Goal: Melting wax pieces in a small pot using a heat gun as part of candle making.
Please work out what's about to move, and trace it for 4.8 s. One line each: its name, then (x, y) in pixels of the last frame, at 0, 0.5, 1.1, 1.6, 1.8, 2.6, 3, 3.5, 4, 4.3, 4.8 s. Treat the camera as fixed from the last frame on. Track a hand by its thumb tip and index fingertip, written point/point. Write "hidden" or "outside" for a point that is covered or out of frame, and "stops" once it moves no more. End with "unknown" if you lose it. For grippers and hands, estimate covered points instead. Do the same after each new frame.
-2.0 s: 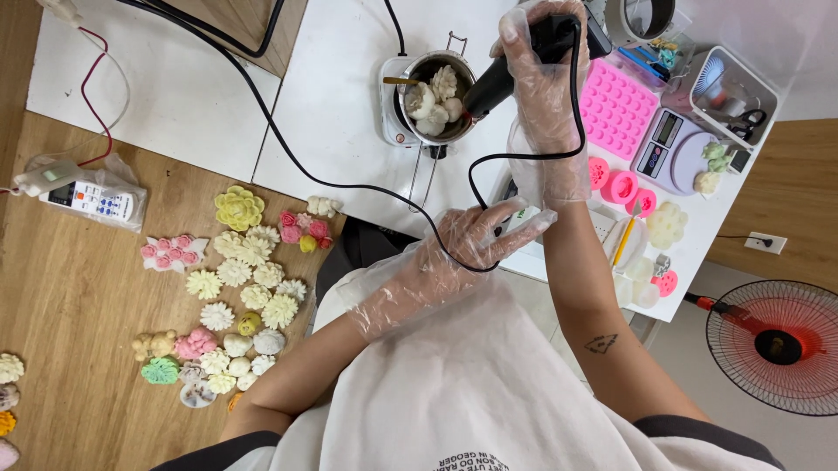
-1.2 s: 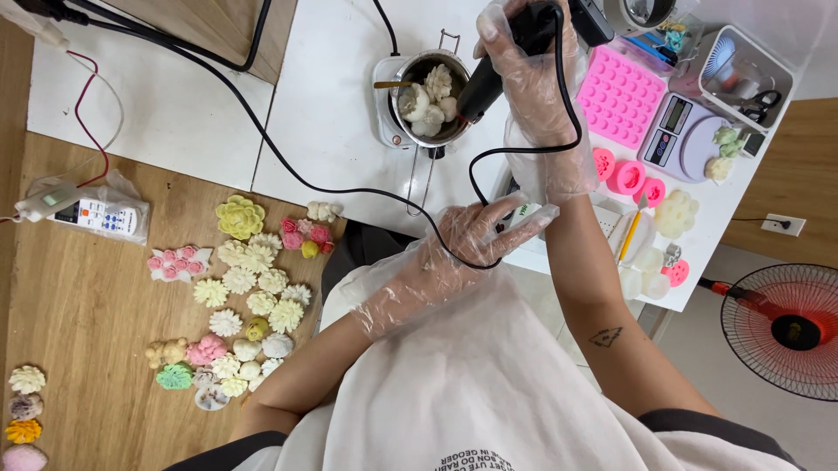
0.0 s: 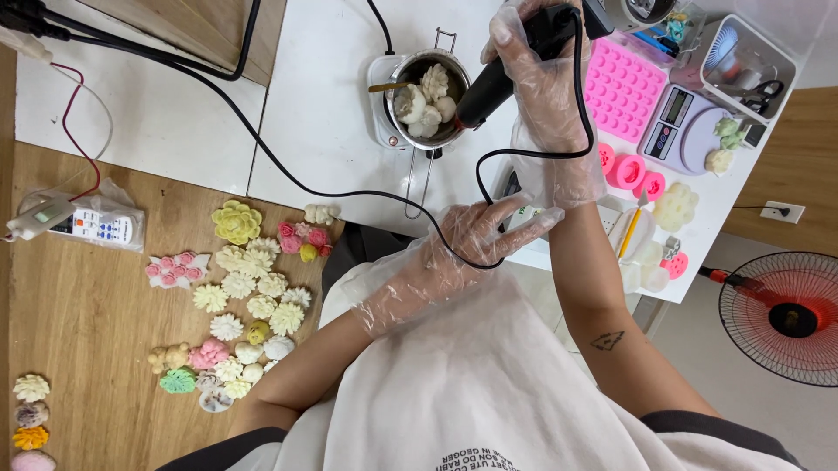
black heat gun with red nozzle: (517, 60) (520, 59) (524, 58) (521, 60) (519, 63) (521, 64) (526, 63) (535, 63) (534, 66) (533, 61) (539, 52)
left hand: (505, 228)/(550, 217) (503, 225)/(552, 214) (504, 228)/(551, 219) (508, 227)/(550, 219) (506, 226)/(551, 219) (510, 229)/(559, 217) (509, 223)/(564, 216) (519, 221)/(571, 213) (522, 213)/(576, 208) (521, 209)/(574, 204) (517, 207)/(577, 201)
right hand: (495, 30)/(520, 15) (503, 30)/(525, 19) (507, 30)/(521, 20) (507, 30)/(522, 23) (503, 29)/(523, 23) (508, 28)/(525, 23) (511, 26)/(526, 24) (533, 28)/(543, 23) (538, 26)/(543, 21) (534, 20)/(532, 32) (537, 14)/(547, 7)

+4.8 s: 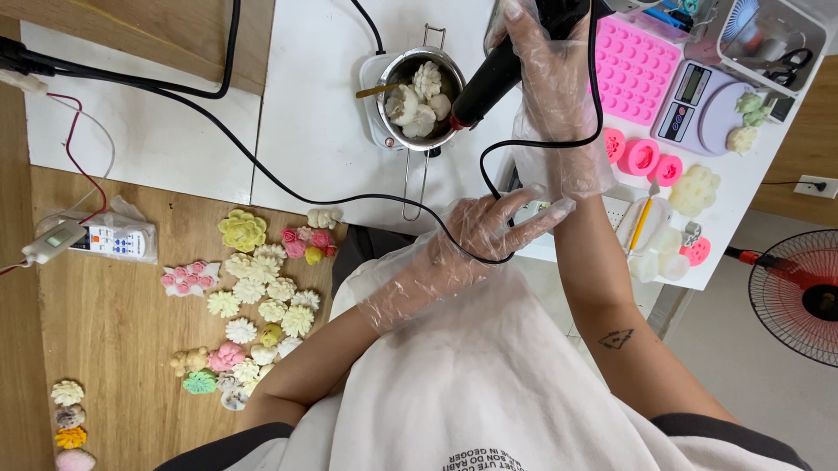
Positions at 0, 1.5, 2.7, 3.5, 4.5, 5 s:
black heat gun with red nozzle: (516, 48) (514, 58) (513, 61) stops
left hand: (504, 211)/(562, 205) (518, 226)/(578, 198) (516, 221)/(576, 197) (523, 225)/(573, 198) stops
right hand: (509, 9)/outside (528, 3)/(516, 16) (529, 9)/(517, 19) (530, 11)/(517, 19) (533, 13)/(519, 19) (536, 13)/(520, 25)

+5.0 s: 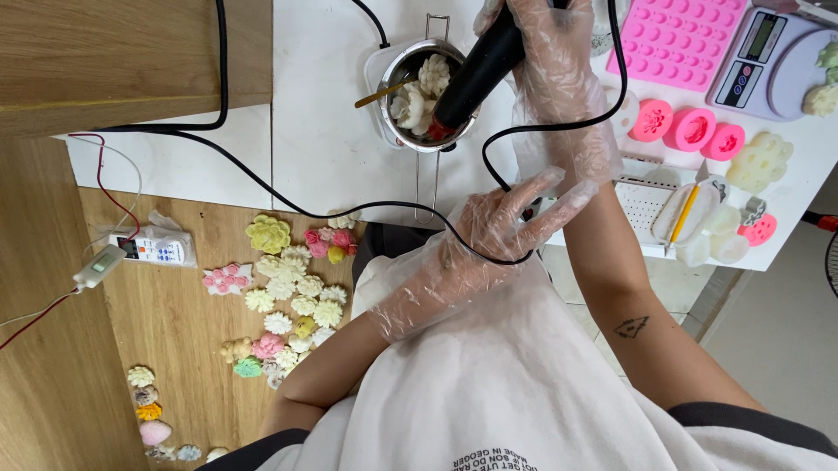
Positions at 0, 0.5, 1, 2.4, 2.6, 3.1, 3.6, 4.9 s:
left hand: (531, 222)/(573, 195) (527, 221)/(570, 196) (523, 216)/(573, 194) (522, 232)/(566, 188) (520, 237)/(568, 186) (520, 232)/(571, 191) (518, 235)/(565, 191) (513, 233)/(554, 190)
right hand: outside outside outside/(507, 7) (504, 6)/(493, 4) (491, 9)/(481, 6) outside outside outside

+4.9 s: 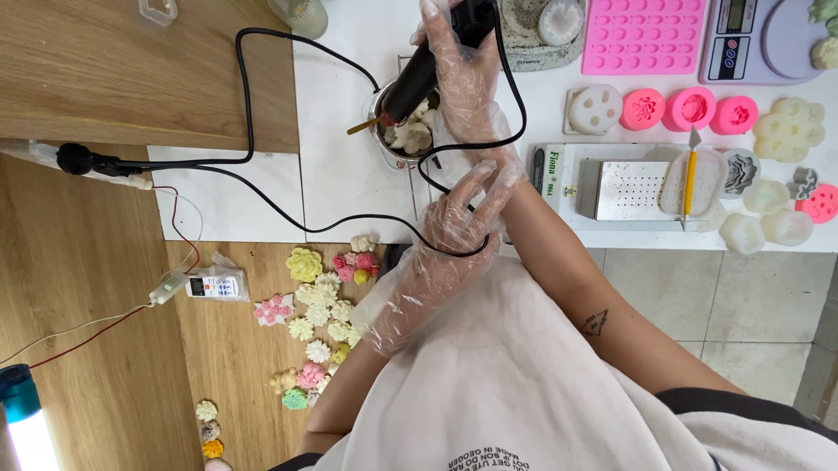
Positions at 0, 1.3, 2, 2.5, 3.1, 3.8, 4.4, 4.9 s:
black heat gun with red nozzle: (429, 63) (434, 66) (477, 81) (471, 89) (441, 100) (394, 136) (51, 334) (216, 206)
left hand: (491, 232)/(505, 182) (493, 229)/(510, 183) (499, 238)/(516, 195) (499, 233)/(518, 194) (497, 236)/(512, 198) (453, 228)/(411, 191) (308, 223)/(249, 184) (300, 171)/(296, 150)
right hand: (429, 14)/(432, 21) (421, 28)/(436, 21) (475, 66)/(490, 60) (482, 69)/(500, 59) (457, 50)/(477, 36) (525, 44)/(499, 42) (326, 200)/(324, 173) (342, 253)/(332, 200)

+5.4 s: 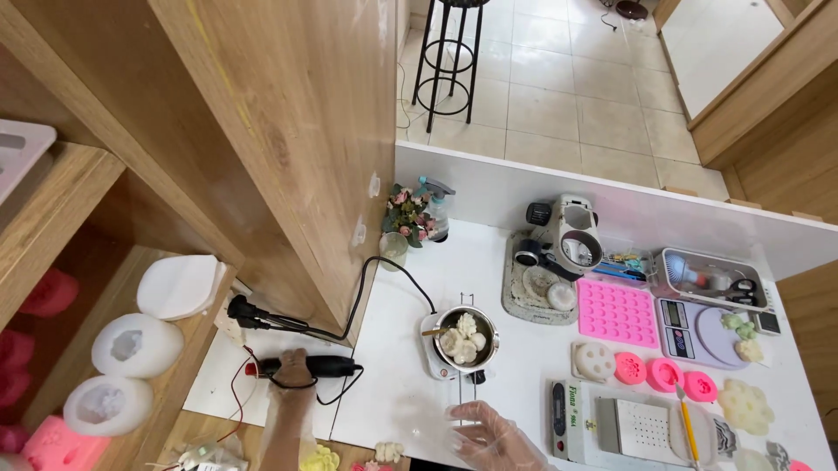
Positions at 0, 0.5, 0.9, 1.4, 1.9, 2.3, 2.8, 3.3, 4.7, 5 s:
black heat gun with red nozzle: (304, 366) (321, 313) stops
clear plastic glove: hidden hidden hidden hidden hidden hidden hidden hidden (514, 389) (460, 387)
left hand: (336, 342)/(336, 322) (329, 456)/(306, 440) outside outside outside outside outside (472, 448)/(474, 451) (440, 379)/(437, 385) (377, 376)/(386, 393)
right hand: (456, 442)/(451, 413) (499, 440)/(476, 400) outside outside outside outside outside outside/(486, 462) (501, 419)/(468, 419) (507, 413)/(480, 418)

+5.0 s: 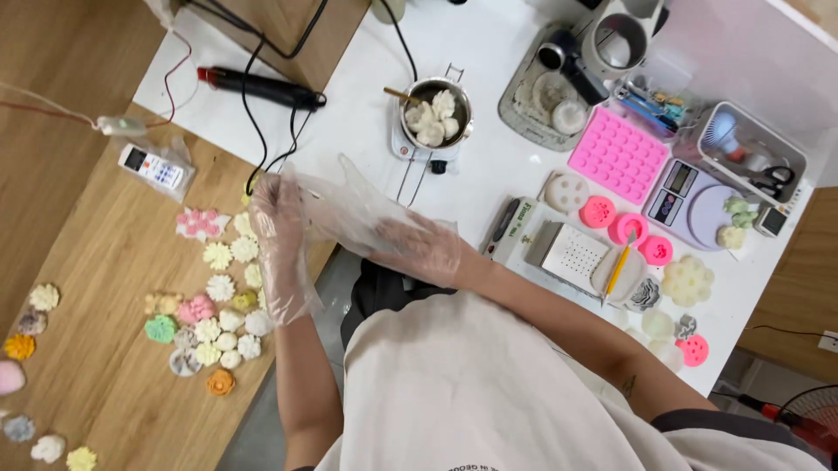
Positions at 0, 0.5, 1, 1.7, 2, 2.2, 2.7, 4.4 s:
clear plastic glove: (373, 222) (386, 190) (515, 75) (424, 147) (448, 148) (440, 200) (445, 242) (452, 178)
left hand: (292, 175)/(297, 195) (282, 164)/(286, 178) (213, 181)/(250, 127) (364, 193)/(403, 144) (389, 225)/(436, 184) (415, 258)/(447, 230) (389, 265)/(439, 223) (420, 283)/(452, 261)
right hand: (402, 261)/(371, 252) (498, 245)/(491, 167) (545, 126)/(574, 121) (442, 163)/(447, 159) (477, 165)/(477, 160) (468, 219)/(469, 215) (485, 242)/(478, 246) (467, 209)/(470, 208)

